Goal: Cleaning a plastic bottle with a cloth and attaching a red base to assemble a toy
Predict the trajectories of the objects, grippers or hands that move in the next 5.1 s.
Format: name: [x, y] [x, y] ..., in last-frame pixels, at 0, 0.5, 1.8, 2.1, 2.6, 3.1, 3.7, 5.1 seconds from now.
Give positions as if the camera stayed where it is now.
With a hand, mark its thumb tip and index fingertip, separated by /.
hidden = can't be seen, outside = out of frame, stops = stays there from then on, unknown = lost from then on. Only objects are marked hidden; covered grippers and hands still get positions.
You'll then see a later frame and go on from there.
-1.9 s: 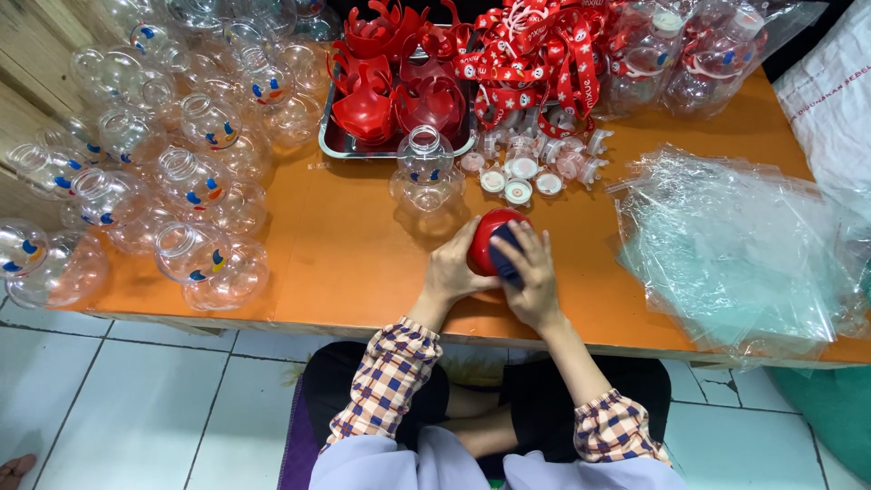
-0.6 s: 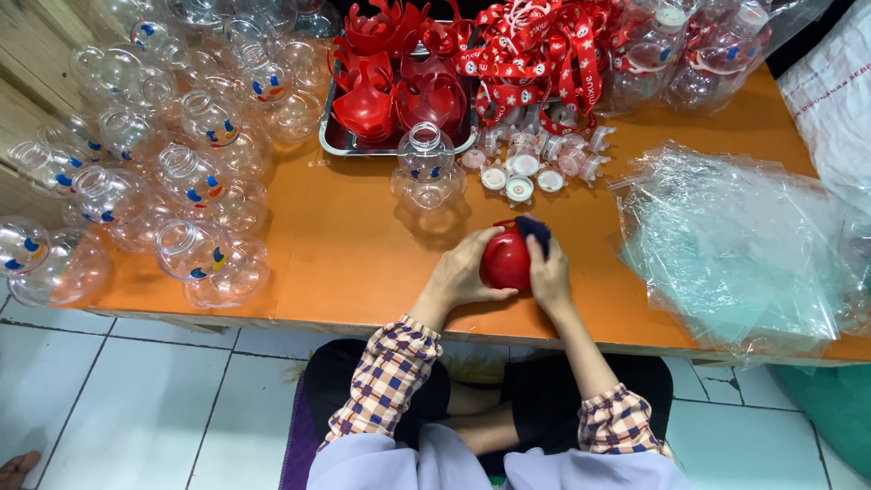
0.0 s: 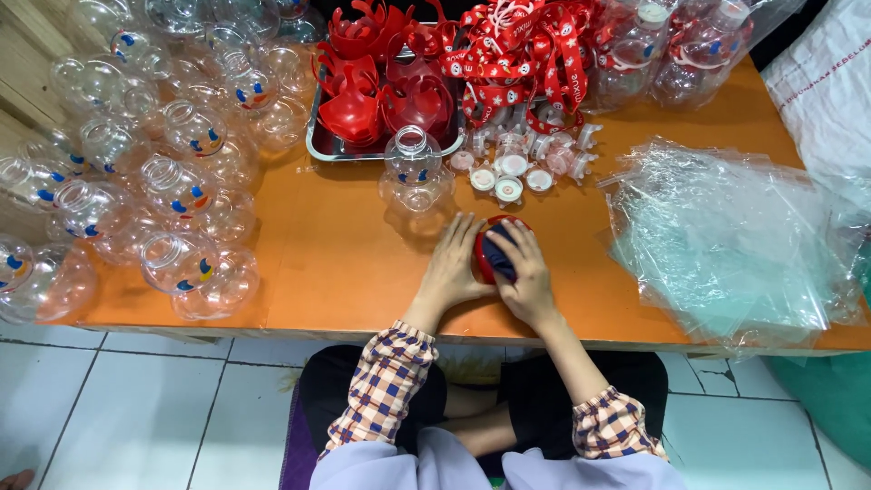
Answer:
red plastic base shell: [495, 248] [491, 250] [485, 243] [490, 249] [469, 241] [479, 244] [473, 243] [485, 242]
dark navy cloth: [501, 252] [507, 254] [499, 261] [531, 248] [513, 250] [491, 267] [492, 246] [531, 226]
left hand: [497, 292]/[485, 222] [500, 290]/[479, 231] [491, 276]/[464, 220] [503, 284]/[464, 243] [497, 272]/[473, 265] [475, 256]/[469, 276] [483, 272]/[476, 281] [477, 262]/[470, 270]
right hand: [493, 269]/[487, 233] [500, 268]/[496, 231] [490, 290]/[483, 252] [527, 233]/[511, 254] [513, 256]/[506, 233] [488, 293]/[475, 260] [490, 270]/[477, 237] [532, 221]/[527, 236]

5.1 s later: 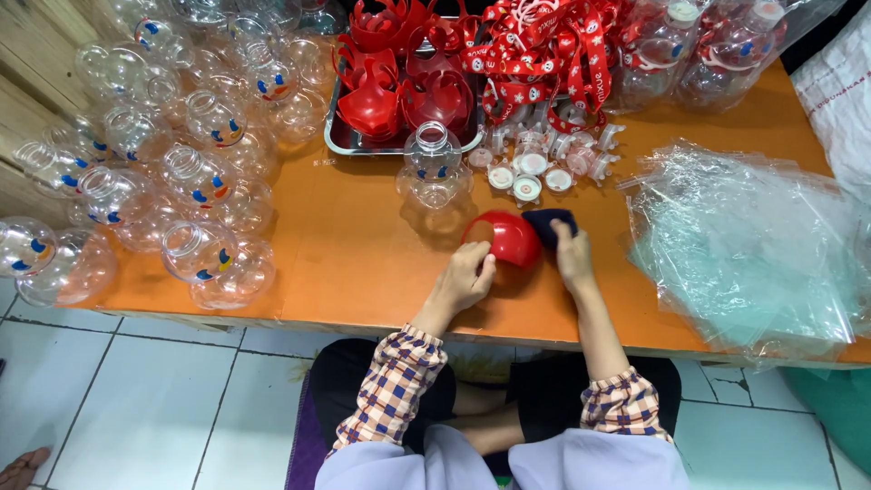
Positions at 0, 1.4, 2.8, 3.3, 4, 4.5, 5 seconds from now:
red plastic base shell: [502, 240] [538, 199] [540, 205] [497, 185] [492, 195] stops
dark navy cloth: [550, 225] [582, 202] stops
clear snowman-shaped bottle: [434, 167] [434, 167] [492, 233] [495, 235] stops
left hand: [493, 259]/[486, 267] [470, 247]/[475, 229] [498, 268]/[470, 207] [500, 268]/[463, 194] [501, 278]/[473, 194] [503, 280]/[481, 206] [509, 276]/[483, 211]
right hand: [550, 219]/[544, 235] [567, 220]/[570, 196] [566, 220]/[571, 195] [523, 182]/[517, 163] [506, 180]/[497, 170] [530, 200]/[508, 189] [520, 205]/[510, 200]

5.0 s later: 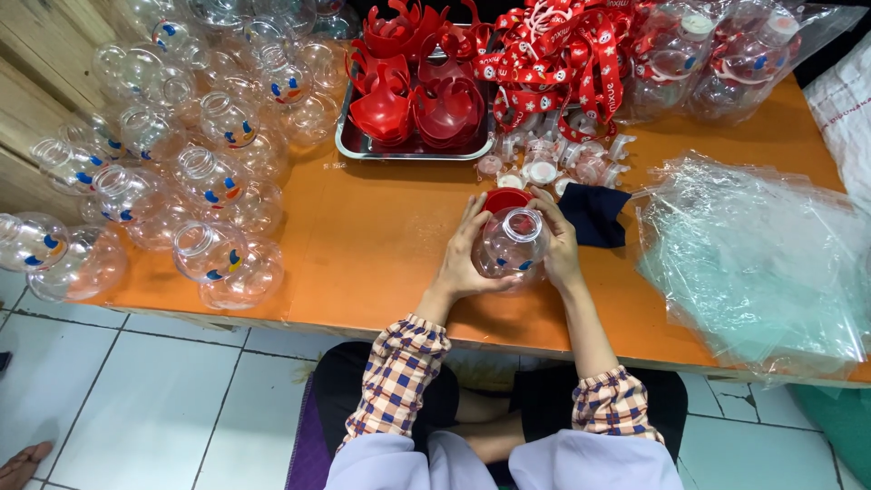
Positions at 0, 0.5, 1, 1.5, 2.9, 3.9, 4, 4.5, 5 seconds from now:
left hand: [520, 284]/[496, 218] [520, 283]/[496, 219] [519, 280]/[495, 226] [521, 281]/[494, 230] [524, 281]/[492, 235] stops
right hand: [533, 213]/[522, 208] [528, 211]/[523, 194] [533, 218]/[515, 195] [539, 217]/[524, 213] [538, 216]/[521, 208] [536, 222]/[524, 204] [538, 221]/[526, 204] [541, 220]/[528, 207] [542, 218]/[523, 225]

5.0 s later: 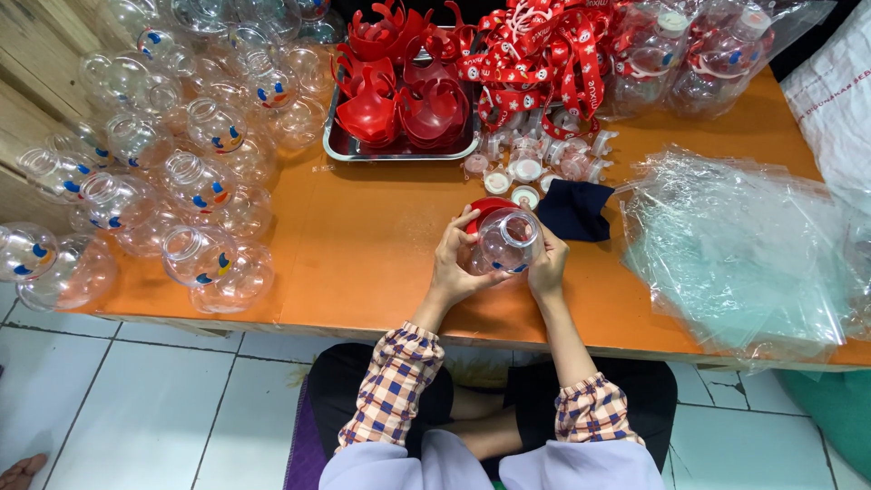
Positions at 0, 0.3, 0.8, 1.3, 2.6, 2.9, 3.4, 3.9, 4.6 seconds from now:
red plastic base shell: [490, 215] [492, 216] [490, 216] [491, 215] [492, 213] [491, 215] [486, 212] [485, 196] [485, 201]
left hand: [511, 276]/[478, 241] [512, 278]/[480, 242] [513, 276]/[479, 244] [509, 278]/[477, 237] [511, 280]/[482, 236] [510, 286]/[481, 239] [505, 288]/[485, 222] [506, 278]/[472, 219] [508, 279]/[480, 212]
right hand: [527, 216]/[509, 224] [528, 220]/[513, 230] [528, 218]/[511, 223] [530, 225]/[513, 225] [526, 222]/[508, 205] [524, 222]/[507, 205] [503, 217]/[491, 195] [508, 203]/[509, 177] [506, 203]/[503, 181]

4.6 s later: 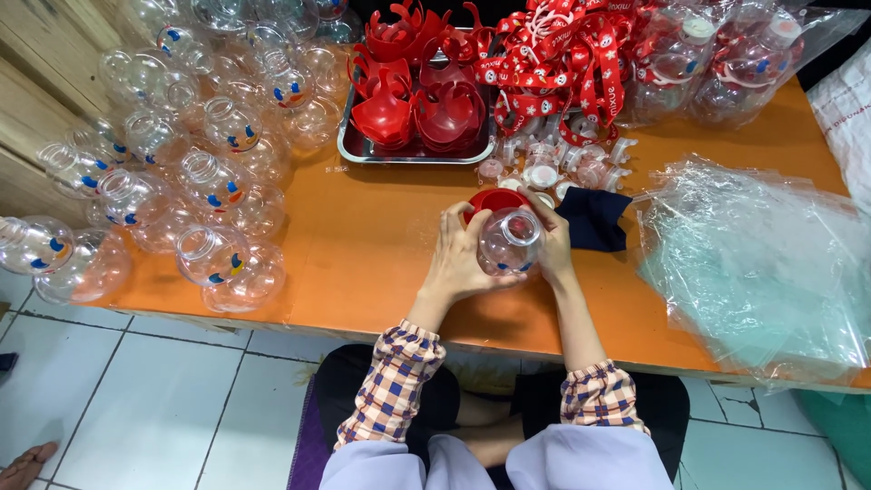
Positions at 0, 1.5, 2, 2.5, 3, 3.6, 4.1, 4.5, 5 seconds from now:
red plastic base shell: [497, 206] [492, 217] [487, 245] stops
white flip-top bottle cap: [537, 203] [537, 203] [537, 203] [537, 203] [537, 203] [538, 204] [557, 202] [562, 215] [531, 186]
left hand: [517, 284]/[491, 216] [510, 278]/[473, 242] [509, 273]/[462, 222] [514, 279]/[470, 222] [512, 279]/[465, 217] [510, 271]/[466, 221] [512, 278]/[467, 223] [513, 277]/[471, 225] [513, 277]/[468, 214]
right hand: [518, 208]/[516, 185] [523, 223]/[510, 205] [545, 230]/[512, 217] [541, 232]/[520, 219] [540, 232]/[529, 221] [536, 220]/[543, 206] [566, 216]/[571, 205] [575, 211]/[573, 202] [545, 173]/[535, 164]

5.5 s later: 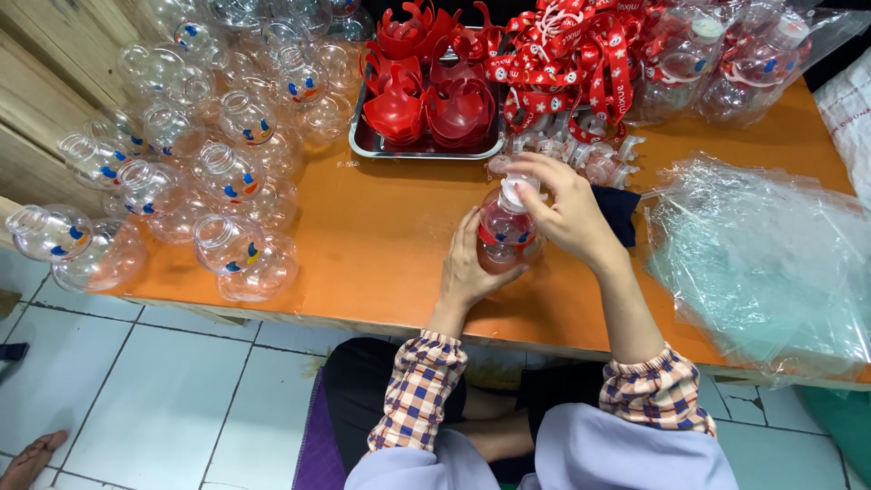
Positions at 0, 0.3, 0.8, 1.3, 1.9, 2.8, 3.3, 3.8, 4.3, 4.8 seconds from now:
right hand: [520, 184]/[505, 166] [519, 211]/[500, 182] [511, 211]/[506, 185] [488, 198]/[532, 189] [496, 223]/[501, 174] [493, 218]/[491, 168] [507, 212]/[503, 177] [484, 200]/[530, 182] [501, 207]/[513, 173] [509, 223]/[516, 173]

